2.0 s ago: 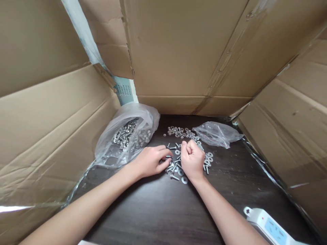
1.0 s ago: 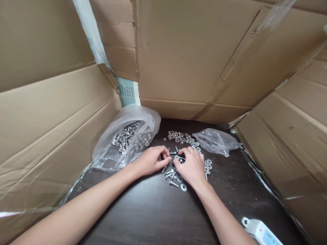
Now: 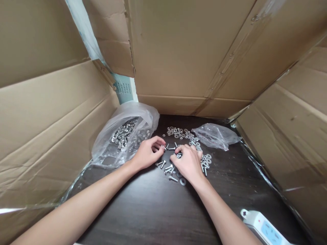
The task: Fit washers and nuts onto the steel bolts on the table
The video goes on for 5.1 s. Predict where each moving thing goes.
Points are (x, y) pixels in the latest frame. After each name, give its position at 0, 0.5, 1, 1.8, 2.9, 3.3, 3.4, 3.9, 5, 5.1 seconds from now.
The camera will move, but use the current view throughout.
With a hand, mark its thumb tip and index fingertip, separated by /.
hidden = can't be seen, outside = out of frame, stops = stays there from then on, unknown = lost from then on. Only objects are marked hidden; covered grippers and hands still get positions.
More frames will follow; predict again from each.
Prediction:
steel bolt: (164, 148) (164, 148) (165, 147) (163, 147) (167, 149) (166, 148) (166, 149) (165, 145) (161, 141) (161, 141)
small steel washer: hidden hidden hidden (191, 142) (170, 148) (168, 148) (168, 149) (164, 145) (160, 141) (160, 141)
left hand: (164, 148)/(165, 146) (162, 150)/(166, 145) (163, 149)/(165, 145) (162, 148)/(164, 144) (167, 153)/(168, 146) (166, 151)/(169, 144) (166, 151)/(170, 143) (163, 146)/(167, 141) (160, 141)/(163, 138) (159, 141)/(163, 138)
right hand: (175, 154)/(175, 154) (176, 154)/(175, 153) (177, 154)/(173, 152) (190, 144)/(189, 144) (173, 149)/(168, 145) (172, 150)/(167, 149) (171, 150)/(168, 149) (181, 151)/(175, 156) (185, 159)/(182, 160) (184, 160)/(181, 160)

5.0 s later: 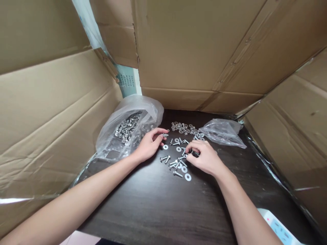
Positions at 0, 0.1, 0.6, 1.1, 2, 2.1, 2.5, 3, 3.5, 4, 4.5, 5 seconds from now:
steel bolt: (165, 135) (165, 135) (167, 138) (172, 144) (171, 143) (171, 143) (172, 143) (172, 142) (171, 139) stops
small steel washer: (164, 135) (164, 135) (166, 138) (171, 144) hidden hidden hidden hidden hidden hidden hidden hidden
small steel nut: hidden hidden (183, 152) (175, 143) (174, 143) (174, 143) (174, 143) (173, 144) (173, 140) stops
left hand: (164, 135)/(168, 132) (163, 135)/(167, 132) (167, 140)/(168, 136) (171, 147)/(174, 142) (171, 145)/(174, 139) (171, 145)/(174, 139) (173, 145)/(175, 141) (171, 143)/(172, 139) (170, 140)/(168, 138) stops
right hand: (190, 154)/(187, 155) (189, 156)/(186, 155) (184, 151)/(183, 151) (177, 145)/(177, 145) (175, 145)/(174, 145) (175, 145)/(173, 145) (176, 144)/(175, 143) (176, 147)/(173, 143) (175, 147)/(176, 145) (174, 145)/(176, 148) (176, 148)/(173, 144) (175, 147)/(173, 142)

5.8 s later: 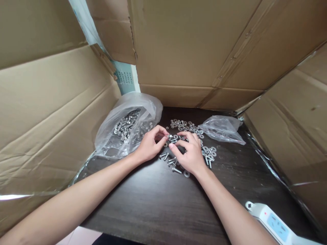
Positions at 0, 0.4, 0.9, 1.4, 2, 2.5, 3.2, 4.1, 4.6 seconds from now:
steel bolt: (170, 136) (170, 138) (170, 137) (170, 138) (173, 141) (172, 141) (172, 144) stops
left hand: (169, 137)/(167, 136) (170, 139)/(168, 138) (169, 138)/(167, 137) (170, 138)/(168, 138) (171, 142)/(171, 140) (173, 144)/(174, 138) (174, 148)/(176, 142) stops
right hand: (171, 144)/(173, 144) (172, 144)/(172, 139) (174, 145)/(174, 148) (175, 143)/(172, 138) (177, 141)/(174, 144) (177, 140)/(174, 144) (176, 142)/(173, 145) stops

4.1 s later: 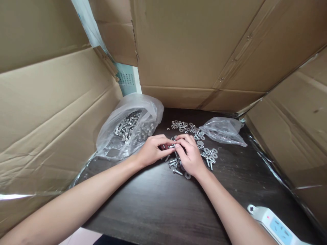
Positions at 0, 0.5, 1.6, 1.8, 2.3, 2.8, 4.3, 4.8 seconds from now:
left hand: (175, 149)/(177, 144) (175, 149)/(178, 144) (175, 149)/(177, 144) (174, 149)/(177, 144) (174, 149)/(176, 145) (172, 149)/(175, 145) (170, 149)/(177, 142) (169, 145)/(175, 136)

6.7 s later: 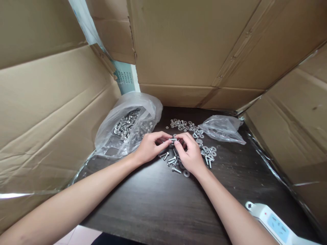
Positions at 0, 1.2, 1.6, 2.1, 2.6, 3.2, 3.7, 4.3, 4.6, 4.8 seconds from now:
right hand: (176, 140)/(174, 141) (175, 143)/(175, 148) (175, 144)/(175, 146) (174, 145)/(177, 149) stops

